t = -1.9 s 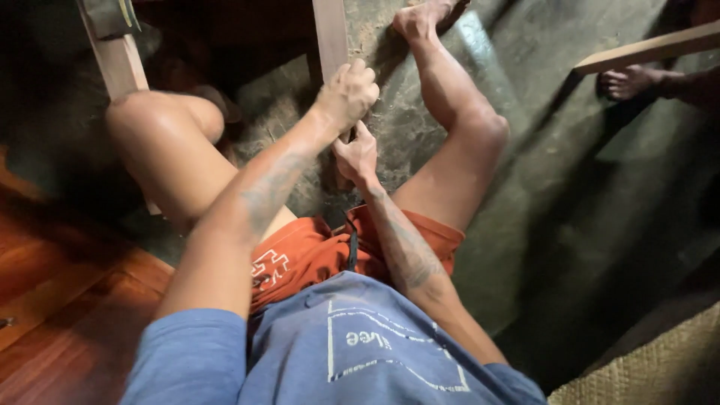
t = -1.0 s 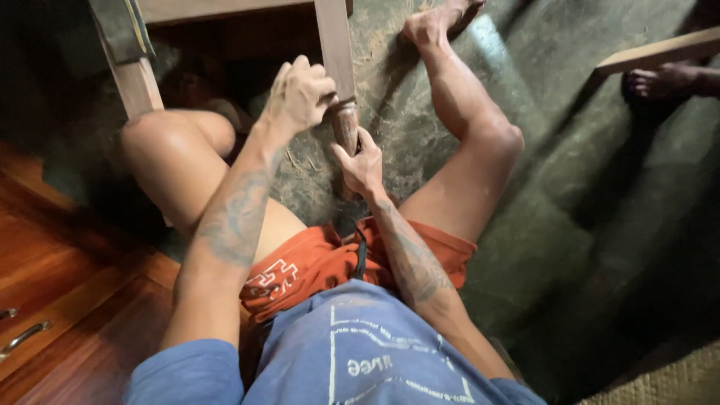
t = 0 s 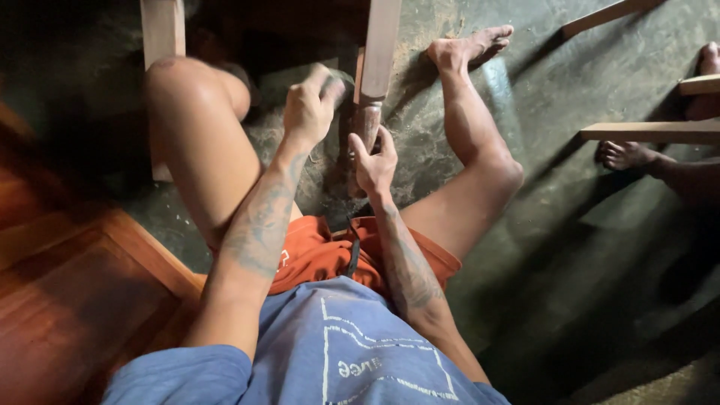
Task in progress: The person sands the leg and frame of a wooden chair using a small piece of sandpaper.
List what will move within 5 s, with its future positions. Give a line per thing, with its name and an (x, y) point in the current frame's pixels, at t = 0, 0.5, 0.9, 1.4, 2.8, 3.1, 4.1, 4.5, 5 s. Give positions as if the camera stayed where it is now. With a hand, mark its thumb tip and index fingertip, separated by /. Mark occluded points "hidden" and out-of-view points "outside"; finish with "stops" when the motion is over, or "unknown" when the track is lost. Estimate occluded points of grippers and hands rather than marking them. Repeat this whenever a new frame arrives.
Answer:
small folded piece of dark sandpaper: (339, 81) (364, 85) (362, 96) (348, 103) (393, 109) (350, 97) (306, 102) (304, 107) (301, 114)
left hand: (340, 81)/(330, 85) (359, 94)/(359, 92) (363, 108)/(354, 101) (343, 107)/(349, 100) (333, 80)/(329, 65) (337, 91)/(311, 68) (316, 112)/(306, 102) (302, 118)/(301, 111) (300, 134)/(303, 127)
right hand: (354, 136)/(368, 124) (370, 91)/(383, 85) (368, 104)/(377, 99) (365, 107)/(370, 113) (401, 117)/(400, 116) (360, 104)/(370, 115) (409, 9)/outside (363, 21)/outside (364, 12)/outside

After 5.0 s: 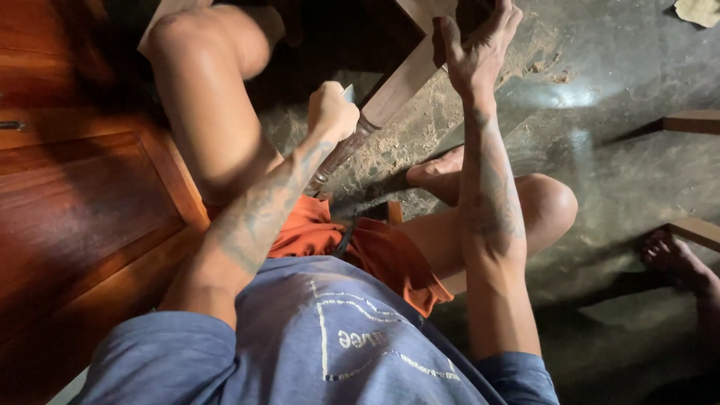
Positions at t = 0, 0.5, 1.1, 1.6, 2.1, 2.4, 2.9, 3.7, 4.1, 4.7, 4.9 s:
small folded piece of dark sandpaper: (348, 94) (342, 93) (348, 96) (354, 98) (361, 100) (348, 96) (354, 93) (336, 87) (358, 103) (365, 113) (354, 108)
left hand: (340, 114)/(345, 108) (342, 96)/(342, 96) (351, 107)/(357, 97) (343, 107)/(354, 117) (355, 109)/(364, 110) (339, 102)/(343, 106) (346, 114)/(343, 102) (329, 92)/(330, 90) (361, 123)/(353, 113) (353, 120)/(361, 108) (354, 114)/(350, 110)
right hand: (446, 16)/outside (440, 16)/outside (456, 4)/outside (460, 3)/outside (461, 1)/outside (457, 2)/outside (456, 2)/outside (447, 5)/outside (360, 124)/(381, 142) (354, 124)/(368, 124) (342, 115)/(359, 119)

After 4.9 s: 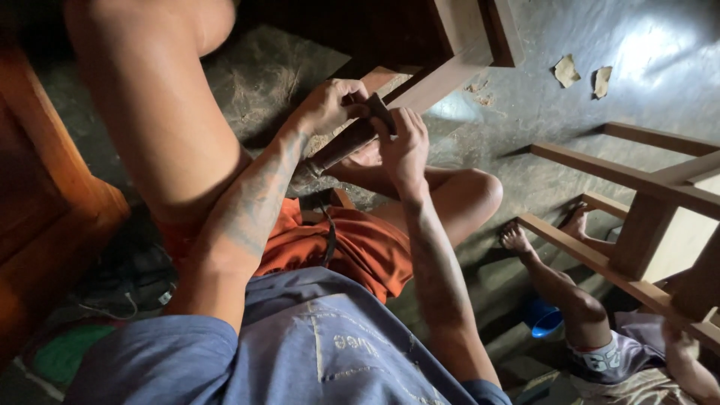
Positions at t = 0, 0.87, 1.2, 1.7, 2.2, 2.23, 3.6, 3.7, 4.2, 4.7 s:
small folded piece of dark sandpaper: (379, 111) (366, 114) (366, 125) (359, 116) (407, 156) (408, 154) (345, 114) (346, 114) (432, 132) (356, 96)
right hand: (370, 118)/(387, 126) (363, 113)/(366, 118) (373, 129)/(371, 124) (353, 120)/(356, 119) (401, 155)/(402, 152) (400, 152)/(402, 149) (342, 116)/(359, 117) (341, 118)/(361, 118) (433, 132)/(432, 112) (453, 121)/(469, 109)

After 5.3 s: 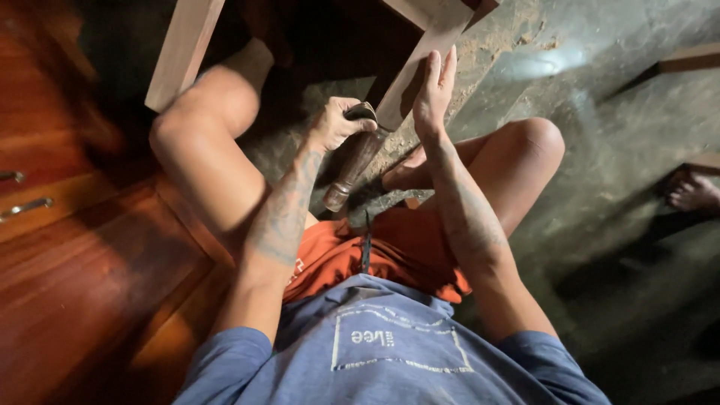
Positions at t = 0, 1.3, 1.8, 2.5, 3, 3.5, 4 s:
small folded piece of dark sandpaper: (361, 111) (368, 120) (396, 102) (437, 77) (476, 99) hidden hidden
left hand: (380, 126)/(373, 122) (369, 116)/(363, 119) (403, 143)/(396, 144) (437, 81)/(429, 78) (464, 98)/(466, 97) (465, 103)/(464, 100) (478, 85)/(474, 87)
right hand: (437, 55)/(456, 48) (438, 57)/(451, 41) (340, 165)/(349, 163) (436, 137)/(441, 132) (425, 130)/(441, 124) (435, 132)/(448, 127) (438, 134)/(455, 125)

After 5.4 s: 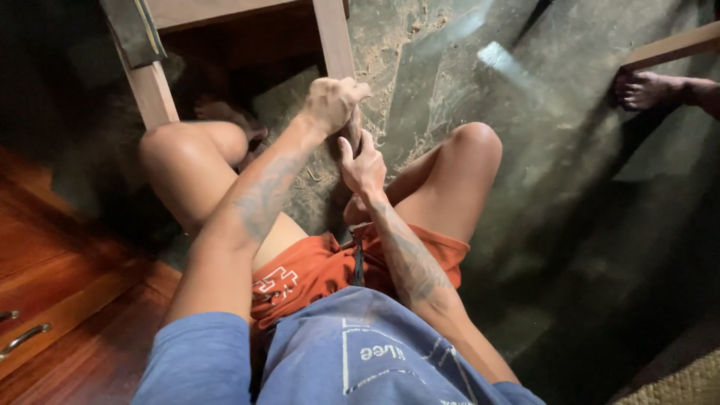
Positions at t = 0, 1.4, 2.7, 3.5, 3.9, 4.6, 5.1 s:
small folded piece of dark sandpaper: hidden (348, 102) (340, 108) (342, 100) (339, 105) (337, 104) (346, 145)
left hand: (356, 94)/(361, 98) (339, 101)/(340, 110) (342, 109)/(341, 94) (354, 128)/(346, 107) (362, 142)/(345, 105) (350, 117)/(342, 96) (348, 156)/(342, 137)
right hand: (341, 139)/(355, 133) (339, 140)/(353, 135) (345, 136)/(349, 136) (375, 144)/(356, 146) (370, 144)/(354, 146) (363, 139)/(351, 144) (364, 137)/(353, 142)

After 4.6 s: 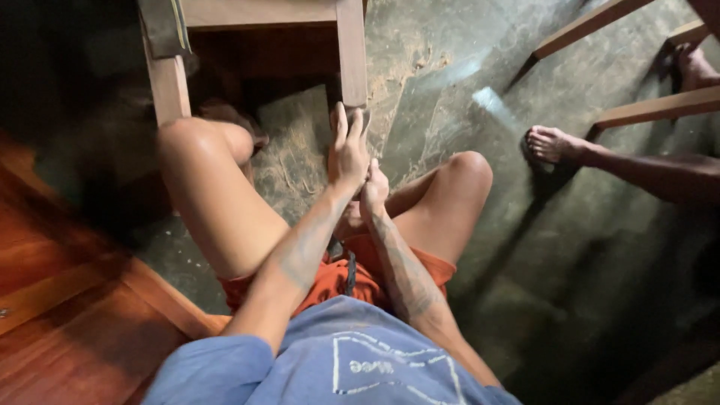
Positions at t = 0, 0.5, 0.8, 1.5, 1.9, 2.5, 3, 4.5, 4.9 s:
small folded piece of dark sandpaper: (356, 118) (357, 158) (353, 154) (350, 149) (352, 130) (364, 166) (365, 133) (361, 120) (359, 122)
left hand: (366, 132)/(361, 112) (359, 169)/(355, 150) (355, 157)/(352, 139) (350, 127)/(353, 124) (360, 145)/(359, 127) (363, 177)/(365, 158) (367, 146)/(367, 124) (361, 129)/(359, 112) (362, 136)/(358, 117)
right hand: (371, 157)/(359, 160) (372, 154)/(361, 159) (373, 155)/(362, 166) (371, 159)/(366, 168) (372, 164)/(366, 173) (375, 165)/(367, 175) (371, 163)/(364, 172) stops

